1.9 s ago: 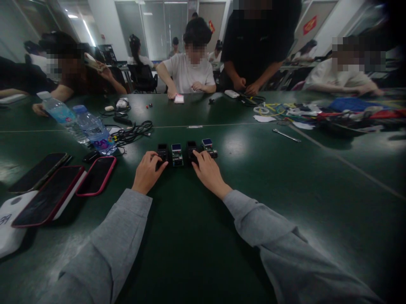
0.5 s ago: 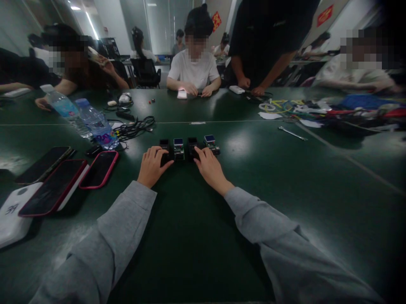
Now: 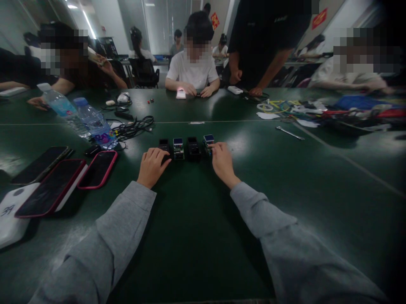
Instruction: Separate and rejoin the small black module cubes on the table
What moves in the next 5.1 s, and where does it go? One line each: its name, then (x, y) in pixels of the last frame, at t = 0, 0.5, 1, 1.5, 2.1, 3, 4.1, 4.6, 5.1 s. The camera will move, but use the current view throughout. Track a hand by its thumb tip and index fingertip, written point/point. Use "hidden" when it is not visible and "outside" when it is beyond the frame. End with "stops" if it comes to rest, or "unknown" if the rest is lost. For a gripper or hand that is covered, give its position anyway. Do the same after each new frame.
left hand: (170, 159)/(168, 155) (170, 160)/(168, 154) (169, 160)/(169, 154) (170, 161)/(170, 154) (172, 159)/(165, 148) (172, 159)/(169, 148) (171, 159)/(171, 150) (172, 159)/(171, 149) (146, 144)/(145, 147)
right hand: (215, 149)/(210, 146) (210, 154)/(207, 150) (199, 161)/(195, 153) (199, 161)/(196, 153) (199, 160)/(199, 148) (195, 164)/(192, 152) (194, 165)/(191, 152) (199, 161)/(197, 147) (208, 156)/(210, 143)

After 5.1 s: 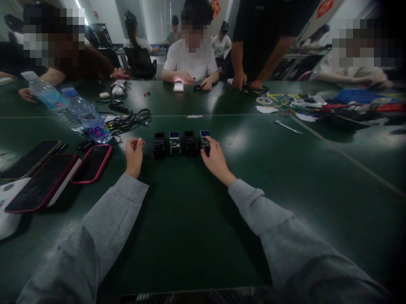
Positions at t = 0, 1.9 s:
clear-cased module with blue screen: (206, 141) (381, 211)
right hand: (204, 151)/(206, 137) (280, 171)/(291, 153)

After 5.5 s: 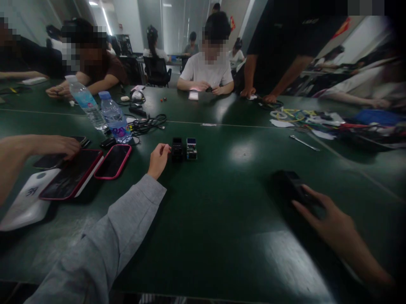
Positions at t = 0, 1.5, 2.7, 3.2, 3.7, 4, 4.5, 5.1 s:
black module with dark screen: (298, 191) (212, 145) stops
left hand: (167, 146)/(170, 149) (168, 145)/(170, 149) (172, 146)/(173, 149) (172, 147)/(174, 149) (173, 148)/(175, 150) stops
right hand: (296, 202)/(304, 184) (210, 159)/(209, 145) (198, 169)/(195, 156) (198, 169)/(195, 157) (198, 170)/(194, 154) stops

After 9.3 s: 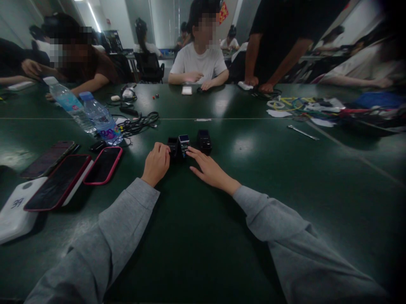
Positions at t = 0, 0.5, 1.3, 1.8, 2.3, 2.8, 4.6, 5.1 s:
clear-cased module with blue screen: (185, 145) (188, 149) (194, 154) (205, 166) (286, 190) outside hidden hidden
left hand: (167, 152)/(169, 151) (169, 151)/(170, 151) (171, 152)/(171, 151) (172, 152)/(170, 151) (171, 151)/(170, 151) (157, 145)/(161, 150) stops
right hand: (193, 168)/(186, 153) (192, 166)/(189, 151) (194, 163)/(198, 155) (210, 175)/(207, 161) unknown

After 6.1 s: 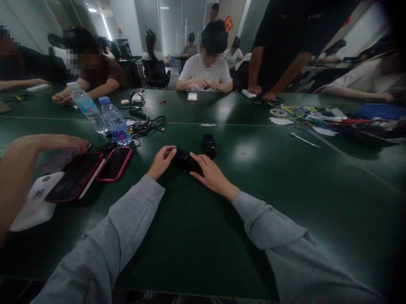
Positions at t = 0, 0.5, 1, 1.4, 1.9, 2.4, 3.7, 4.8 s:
black module with dark screen: (186, 160) (184, 159) (183, 155) (183, 155) (184, 153) (184, 151) (176, 152) (177, 155)
black module with dark screen: (209, 145) (209, 145) (209, 145) (209, 145) (209, 145) (209, 146) (212, 152) (213, 156)
left hand: (176, 151)/(177, 148) (174, 150)/(172, 150) (181, 156)/(176, 143) (183, 158)/(180, 145) (185, 164)/(184, 147) (187, 164)/(186, 151) (174, 157)/(174, 149) (175, 160)/(176, 152)
right hand: (192, 172)/(192, 154) (196, 170)/(194, 161) (194, 173)/(190, 159) (195, 173)/(190, 158) (198, 170)/(194, 154) (203, 165)/(201, 155) (216, 160)/(217, 148) (219, 164)/(215, 149)

